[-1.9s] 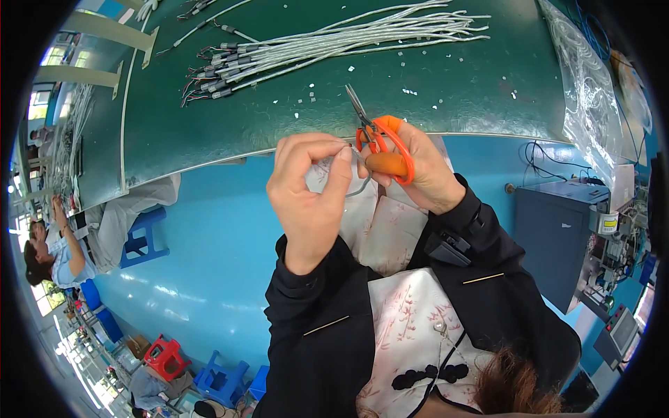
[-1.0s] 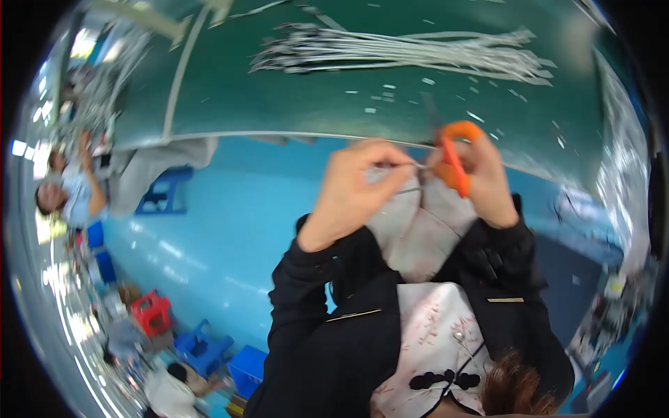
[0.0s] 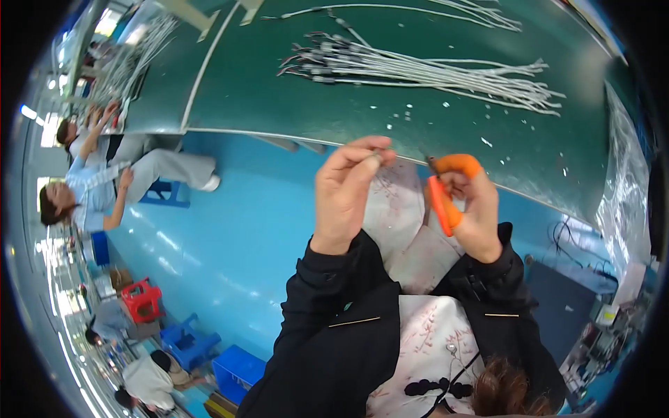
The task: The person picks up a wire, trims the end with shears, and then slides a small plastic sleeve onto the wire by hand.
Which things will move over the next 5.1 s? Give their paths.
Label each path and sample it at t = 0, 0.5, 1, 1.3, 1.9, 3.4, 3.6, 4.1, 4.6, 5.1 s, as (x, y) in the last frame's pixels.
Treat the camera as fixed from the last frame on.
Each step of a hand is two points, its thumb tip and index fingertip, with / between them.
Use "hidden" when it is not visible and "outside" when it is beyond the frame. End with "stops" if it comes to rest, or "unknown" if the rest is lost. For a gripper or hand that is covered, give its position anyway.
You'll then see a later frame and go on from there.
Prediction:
orange-handled shears: (437, 188) (421, 199) (423, 198) (427, 197) (432, 201) (431, 196) (434, 189) (448, 196) stops
silver braided wire: (376, 159) (383, 168) (389, 170) (393, 173) hidden (394, 173) stops
left hand: (372, 163)/(376, 159) (381, 175)/(382, 168) (386, 179)/(387, 173) (390, 181)/(391, 175) unknown
right hand: (432, 185)/(439, 161) (416, 214)/(429, 190) (423, 213)/(434, 189) (427, 212)/(436, 187) (429, 217)/(439, 191) (432, 207)/(442, 184) (432, 202)/(445, 178) (447, 199)/(457, 171) (439, 209)/(445, 182) (440, 208)/(448, 181)

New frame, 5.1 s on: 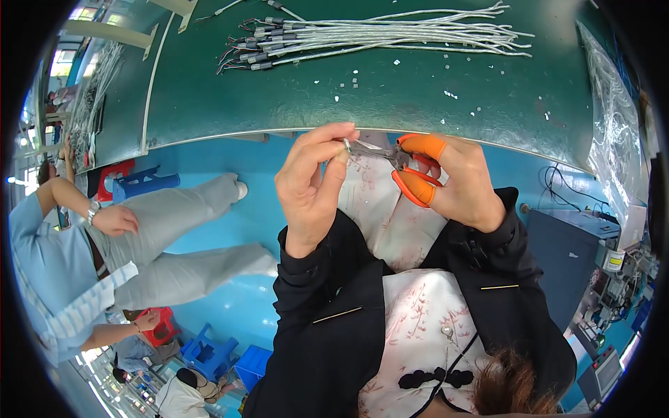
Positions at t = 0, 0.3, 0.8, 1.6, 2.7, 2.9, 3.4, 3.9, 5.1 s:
orange-handled shears: (399, 161) (398, 163) (400, 163) (398, 155) (487, 71) stops
silver braided wire: (347, 146) (350, 149) (351, 148) (350, 151) (362, 151) (378, 149) (398, 144) (402, 157) (362, 137)
left hand: (344, 155)/(347, 148) (346, 157)/(349, 152) (345, 156)/(350, 149) (349, 161)/(350, 150) (355, 164)/(356, 154) (368, 161)/(371, 150) (391, 163)/(390, 145) (388, 166)/(394, 156) (356, 141)/(358, 134)
right hand: (406, 175)/(407, 144) (405, 177)/(406, 147) (407, 178)/(408, 147) (406, 167)/(413, 143) (495, 86)/(501, 71) (436, 135)/(438, 120) (410, 152)/(410, 135) (423, 161)/(416, 148) (366, 149)/(356, 133)

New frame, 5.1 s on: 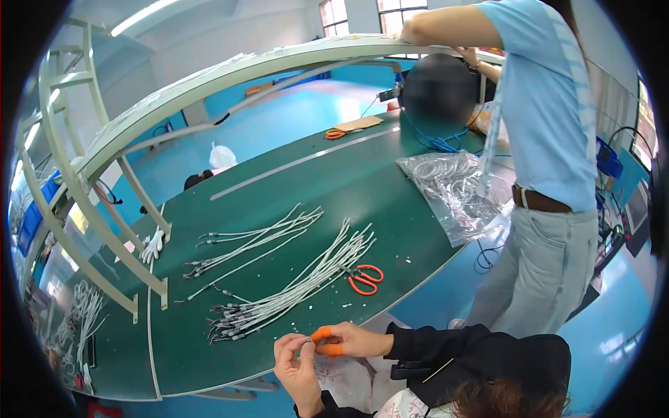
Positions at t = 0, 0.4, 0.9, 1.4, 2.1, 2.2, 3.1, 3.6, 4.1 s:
silver braided wire: (311, 343) (309, 336) (326, 333) (316, 322) (334, 331) (334, 331) (314, 346) (323, 347) (338, 346)
left hand: (309, 346)/(308, 342) (294, 334)/(285, 318) (315, 323)/(293, 303) (319, 326)/(306, 314) (335, 339)/(323, 331) (335, 339)/(324, 333) (309, 354)/(307, 351) (322, 352)/(317, 350) (336, 350)/(330, 347)
right hand: (317, 347)/(308, 343) (306, 330)/(302, 327) (324, 321)/(320, 319) (326, 325)/(321, 319) (326, 327)/(319, 320) (326, 327)/(318, 320) (328, 339)/(318, 333) (330, 344)/(317, 336) (341, 340)/(328, 332)

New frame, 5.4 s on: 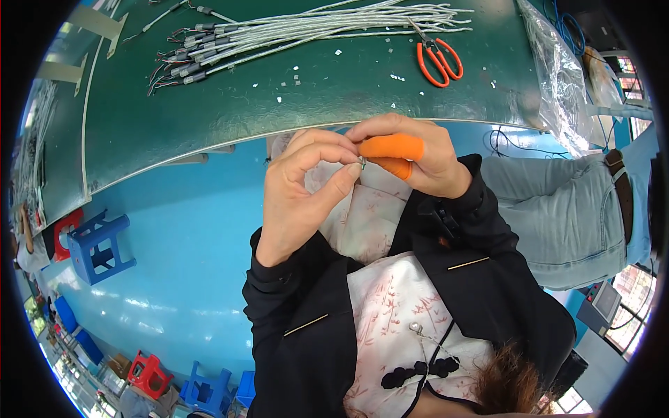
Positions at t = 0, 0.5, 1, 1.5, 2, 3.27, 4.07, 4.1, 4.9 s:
orange-handled shears: (433, 51) (433, 51) (433, 51) (433, 51) (433, 51) (474, 66) (329, 179) (328, 179) (405, 124)
silver braided wire: (362, 164) (345, 170) (334, 126) outside outside outside outside outside hidden
silver braided wire: hidden hidden hidden hidden hidden outside (301, 128) (296, 130) (373, 135)
left hand: (354, 170)/(353, 162) (339, 141)/(346, 143) (328, 159)/(335, 148) (139, 56)/(139, 54) (169, 1)/outside (146, 33)/(149, 31) (264, 98)/(280, 83) (266, 99)/(281, 84) (362, 139)/(360, 131)
right hand: (372, 157)/(366, 147) (360, 143)/(352, 130) (380, 63)/(363, 55) outside outside (471, 76)/(463, 69) (320, 195)/(325, 173) (320, 194)/(324, 173) (384, 134)/(397, 103)

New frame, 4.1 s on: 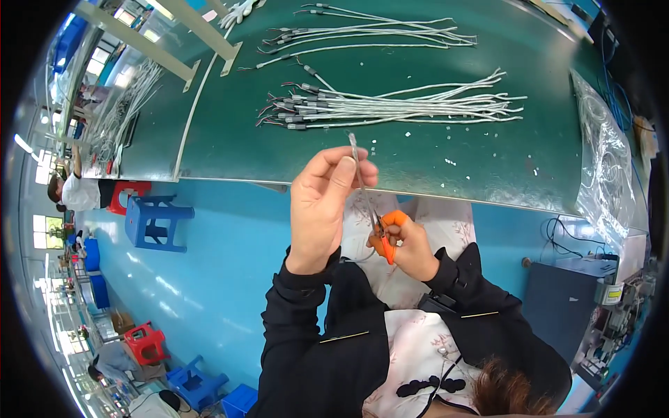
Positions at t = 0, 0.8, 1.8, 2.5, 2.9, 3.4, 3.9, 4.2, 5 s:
orange-handled shears: (380, 233) (445, 200) (494, 177) (488, 182) (442, 222) (428, 218) (425, 219) stops
silver braided wire: (363, 188) (418, 204) (407, 207) (414, 208) (410, 200) (411, 205) (409, 207) stops
left hand: (345, 162)/(357, 153) (409, 206)/(409, 200) (401, 217)/(403, 212) (406, 214)/(409, 214) (404, 206)/(410, 202) (406, 212)/(409, 202) (404, 211)/(408, 201) stops
right hand: (371, 243)/(378, 228) (427, 205)/(440, 182) (468, 206)/(473, 186) (462, 203)/(470, 179) (430, 241)/(439, 209) (422, 246)/(433, 210) (423, 243)/(435, 212) (423, 243)/(435, 214) (421, 236)/(436, 218)

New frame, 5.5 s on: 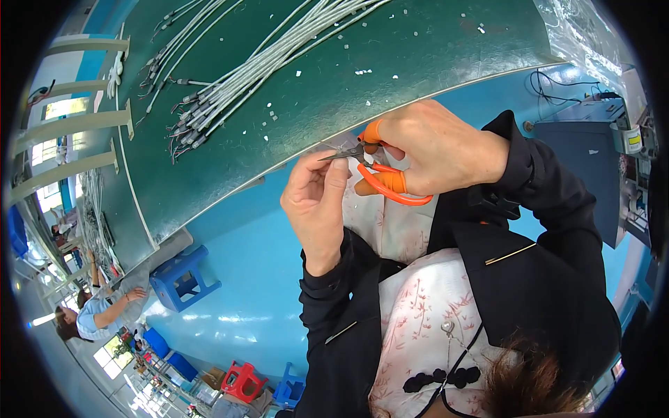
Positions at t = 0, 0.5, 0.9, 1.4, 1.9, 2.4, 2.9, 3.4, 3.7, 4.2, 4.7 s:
left hand: (341, 162)/(333, 151) (340, 162)/(333, 150) (340, 165)/(334, 153) (341, 168)/(338, 156) (340, 167)/(334, 156) (337, 165)/(330, 155) (334, 168)/(329, 157) (336, 169)/(333, 159) (333, 166)/(332, 155) (329, 165)/(333, 151) (327, 164)/(334, 153)
right hand: (373, 186)/(385, 148) (376, 184)/(382, 147) (373, 184)/(373, 143) (375, 187)/(369, 138) (379, 183)/(375, 141) (378, 176)/(374, 137) (380, 177)/(372, 140) (379, 175)/(369, 139) (380, 170)/(369, 137) unknown

